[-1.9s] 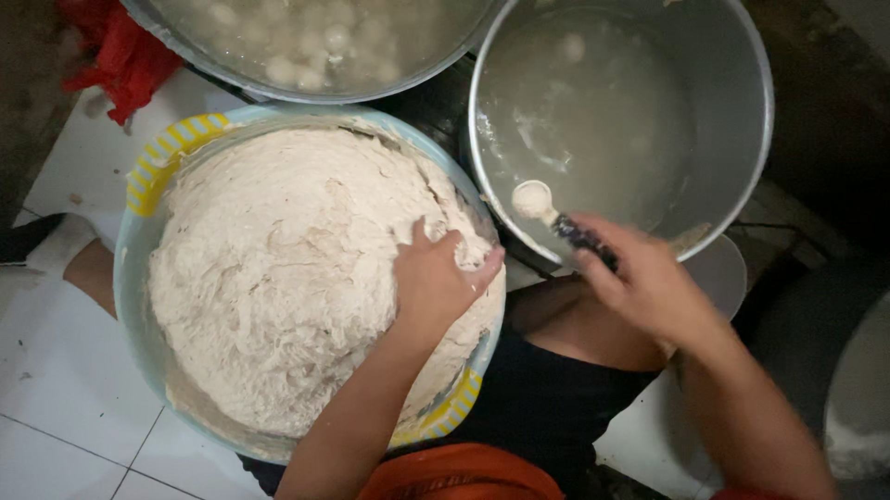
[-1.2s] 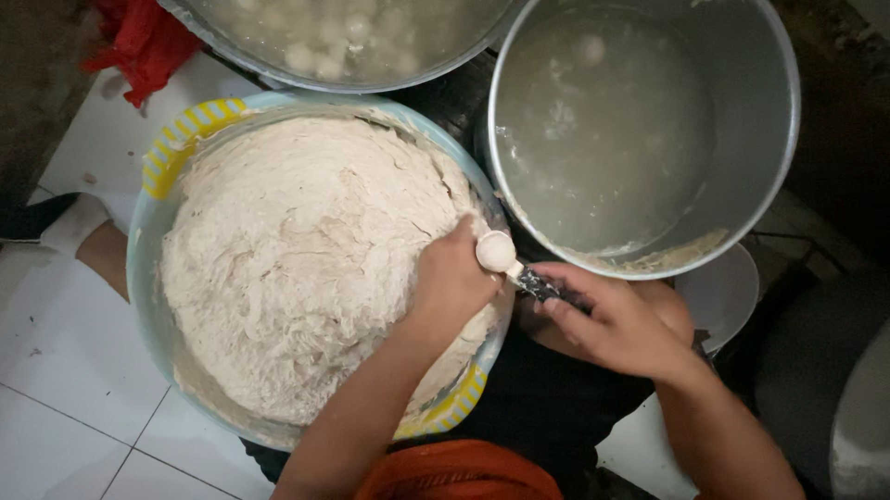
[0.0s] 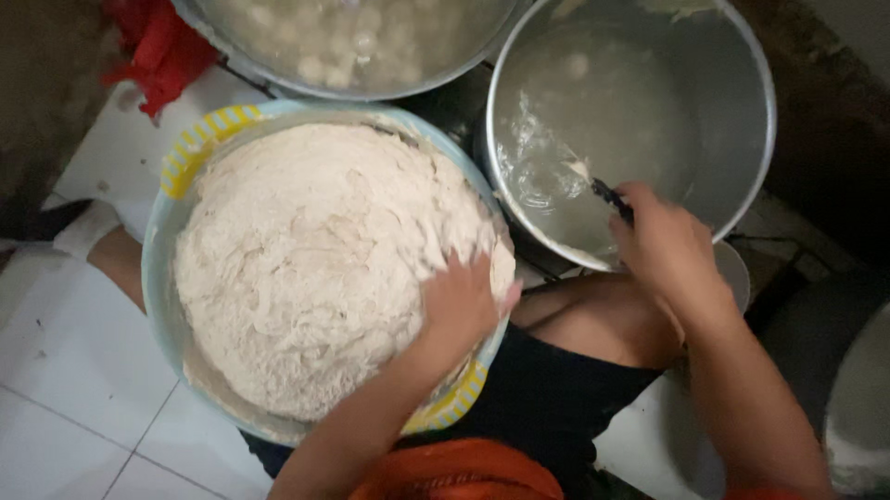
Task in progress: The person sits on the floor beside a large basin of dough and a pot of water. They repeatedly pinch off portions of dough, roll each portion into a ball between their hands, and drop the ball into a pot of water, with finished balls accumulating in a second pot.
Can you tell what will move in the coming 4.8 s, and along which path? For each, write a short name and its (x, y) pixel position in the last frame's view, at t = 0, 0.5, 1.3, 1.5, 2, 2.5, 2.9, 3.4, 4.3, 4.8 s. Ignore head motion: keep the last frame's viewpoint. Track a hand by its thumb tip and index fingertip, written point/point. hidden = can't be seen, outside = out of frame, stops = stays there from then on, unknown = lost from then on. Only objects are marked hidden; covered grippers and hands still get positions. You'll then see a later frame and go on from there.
small scoop with black handle: (599, 187) (589, 212) (575, 216) (581, 222) (547, 253) (548, 257) (525, 273) (562, 181) (527, 273) (585, 172)
left hand: (521, 282)/(476, 242) (498, 229)/(479, 232) (513, 245)/(482, 229) (505, 236)/(485, 237) (505, 260)/(480, 234) (509, 249)/(484, 248) (491, 263)/(449, 225) (487, 275)/(429, 246) (487, 259)/(478, 233) (516, 271)/(497, 235)
right hand: (614, 221)/(626, 196) (602, 246)/(602, 219) (598, 246)/(590, 208) (595, 252)/(584, 223) (573, 278)/(554, 242) (574, 282)/(563, 246) (555, 297)/(533, 266) (584, 208)/(576, 177) (561, 296)/(540, 262) (604, 205)/(596, 170)

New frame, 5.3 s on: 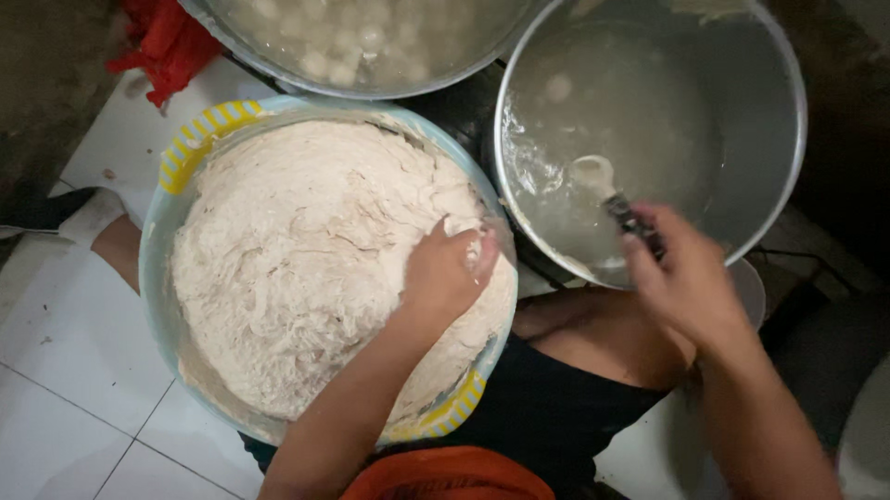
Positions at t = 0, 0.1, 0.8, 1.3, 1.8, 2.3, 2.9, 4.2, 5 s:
small scoop with black handle: (619, 208) (574, 243) (581, 225) (528, 281) (585, 216) (526, 286) (606, 196) (529, 280) (525, 290)
left hand: (493, 235)/(483, 237) (500, 249)/(485, 243) (506, 258)/(473, 247) (510, 261)/(491, 257) (516, 263)/(484, 250) (506, 267)/(495, 257) (215, 134)/(212, 154) (504, 257)/(483, 245) (509, 259)/(488, 249)
right hand: (627, 247)/(625, 214) (592, 278)/(581, 246) (601, 258)/(589, 215) (551, 311)/(535, 266) (606, 247)/(599, 207) (547, 319)/(531, 277) (621, 237)/(615, 195) (561, 307)/(539, 270) (551, 321)/(534, 278)

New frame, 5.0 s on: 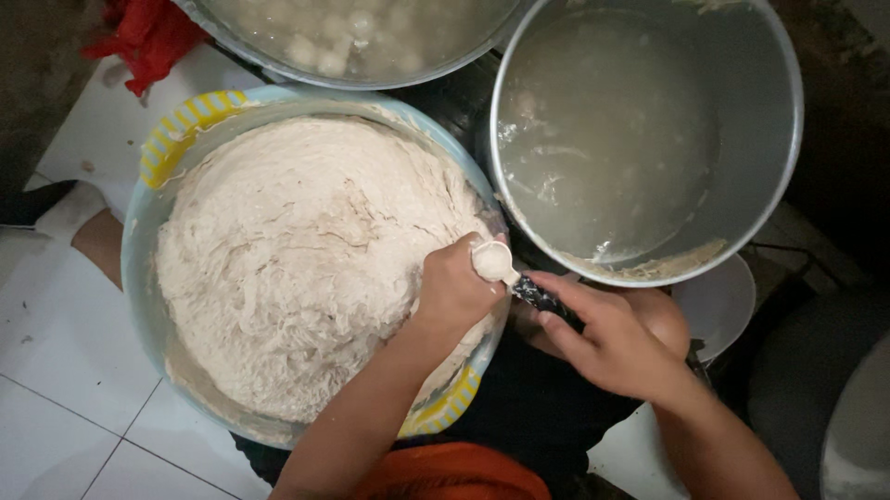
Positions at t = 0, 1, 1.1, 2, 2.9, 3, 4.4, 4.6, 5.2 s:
small scoop with black handle: (521, 286) (634, 184) (639, 190) (572, 230) (561, 246) (579, 222) (575, 173) (588, 169) (524, 267)
left hand: (504, 254)/(483, 244) (491, 215)/(459, 180) (484, 214)/(459, 202) (503, 253)/(470, 237) (506, 265)/(477, 250) (514, 264)/(481, 250) (498, 253)/(464, 219) (508, 243)/(466, 209) (504, 247)/(492, 230)
right hand: (547, 317)/(530, 274) (649, 221)/(658, 175) (649, 230)/(663, 187) (590, 269)/(574, 225) (584, 281)/(567, 235) (598, 260)/(589, 214) (594, 205)/(595, 169) (608, 205)/(609, 166) (551, 295)/(537, 255)

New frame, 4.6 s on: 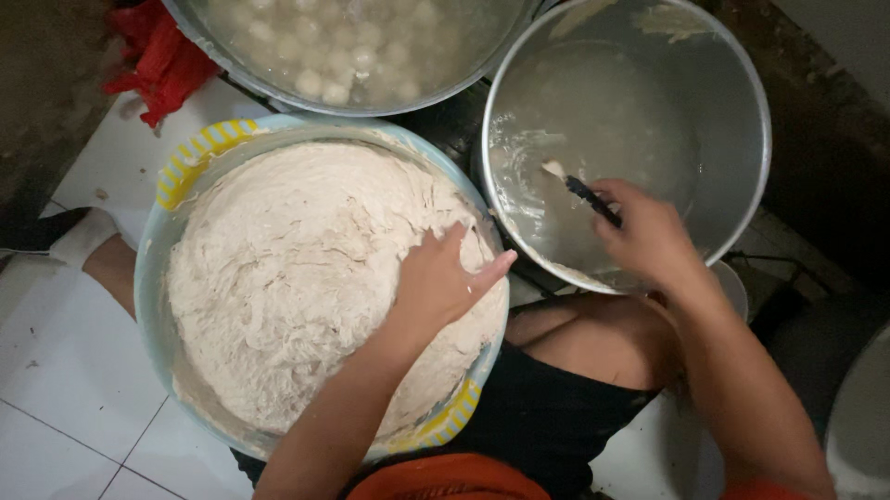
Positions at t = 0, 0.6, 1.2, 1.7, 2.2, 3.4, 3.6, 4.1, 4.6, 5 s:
small scoop with black handle: (576, 186) (518, 278) (574, 234) (543, 262) (542, 273) (550, 214) (603, 190) (521, 269) (561, 224) (524, 269)
left hand: (503, 257)/(462, 226) (499, 261)/(488, 245) (502, 253)/(480, 258) (505, 269)/(484, 250) (505, 264)/(482, 264) (503, 287)/(455, 239) (471, 229)/(445, 218) (495, 258)/(475, 255) (497, 254)/(467, 241) (497, 255)/(478, 255)
right hand: (596, 219)/(596, 183) (545, 305)/(530, 266) (585, 266)/(575, 229) (570, 290)/(550, 253) (571, 300)/(553, 257) (581, 237)/(566, 205) (615, 222)/(610, 187) (543, 306)/(527, 264) (584, 255)/(568, 211) (550, 303)/(532, 257)

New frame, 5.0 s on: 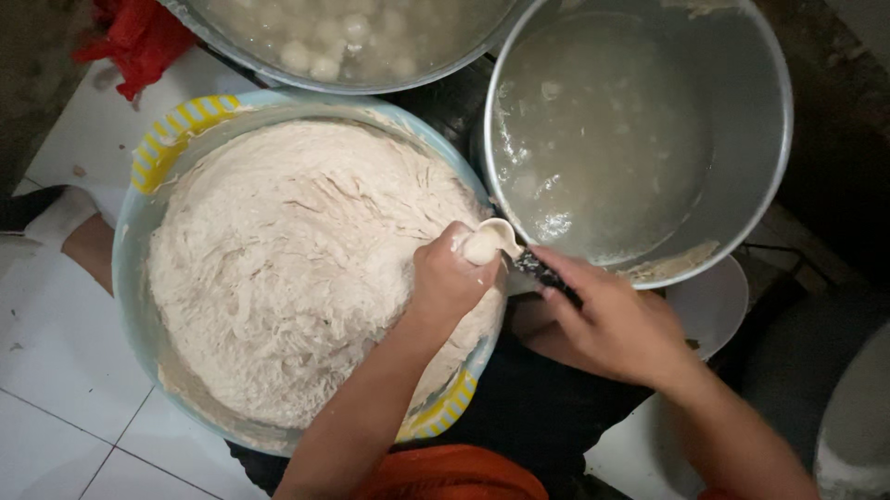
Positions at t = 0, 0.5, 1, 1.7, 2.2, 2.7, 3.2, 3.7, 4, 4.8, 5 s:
small scoop with black handle: (526, 260) (565, 212) (519, 271) (562, 181) (536, 254) (563, 229) (526, 268) (577, 180) (604, 161) (616, 170) (612, 172)
left hand: (498, 244)/(477, 243) (499, 249)/(467, 239) (496, 255)/(477, 247) (507, 263)/(472, 231) (503, 245)/(482, 243) (505, 253)/(473, 235) (502, 253)/(487, 242) (457, 256)/(446, 257) (239, 232)/(249, 245) (428, 113)/(386, 123) (483, 206)/(471, 208)
right hand: (552, 297)/(535, 248) (586, 250)/(572, 205) (543, 307)/(527, 260) (583, 214)/(578, 174) (566, 284)/(550, 248) (584, 263)/(568, 221) (555, 304)/(536, 256) (594, 217)/(585, 171) (619, 194)/(616, 152) (641, 197)/(629, 165) (625, 212)/(620, 175)

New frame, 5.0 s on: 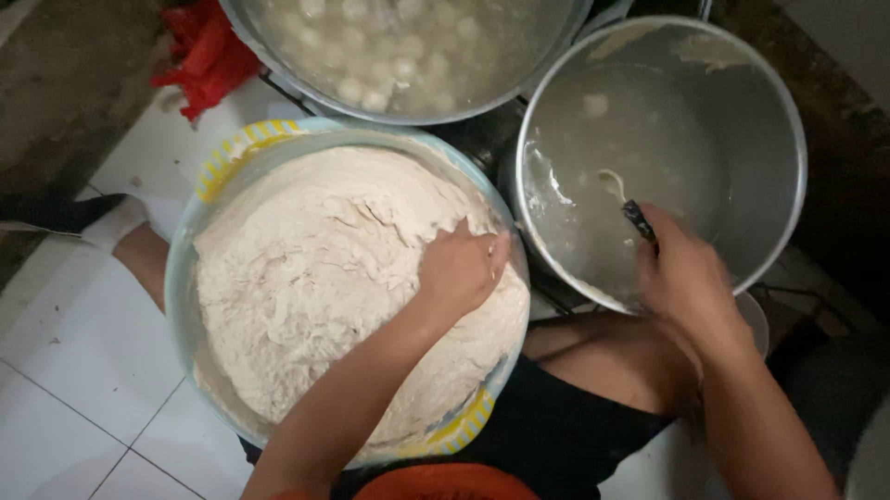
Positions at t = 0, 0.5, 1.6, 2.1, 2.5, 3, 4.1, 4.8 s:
small scoop with black handle: (631, 210) (539, 300) (535, 310) (598, 220) (608, 203) (543, 295) (566, 288) (543, 311)
left hand: (508, 235)/(496, 236) (518, 282)/(501, 274) (517, 283)/(503, 276) (494, 305)/(458, 271) (526, 279)/(493, 267) (524, 274)/(512, 262) (525, 287)/(500, 275) (524, 288)/(513, 276)
right hand: (643, 247)/(639, 213) (561, 331)/(549, 289) (558, 341)/(545, 301) (610, 247)/(603, 214) (623, 237)/(628, 207) (570, 324)/(554, 290) (594, 318)/(574, 278) (562, 335)/(552, 295)

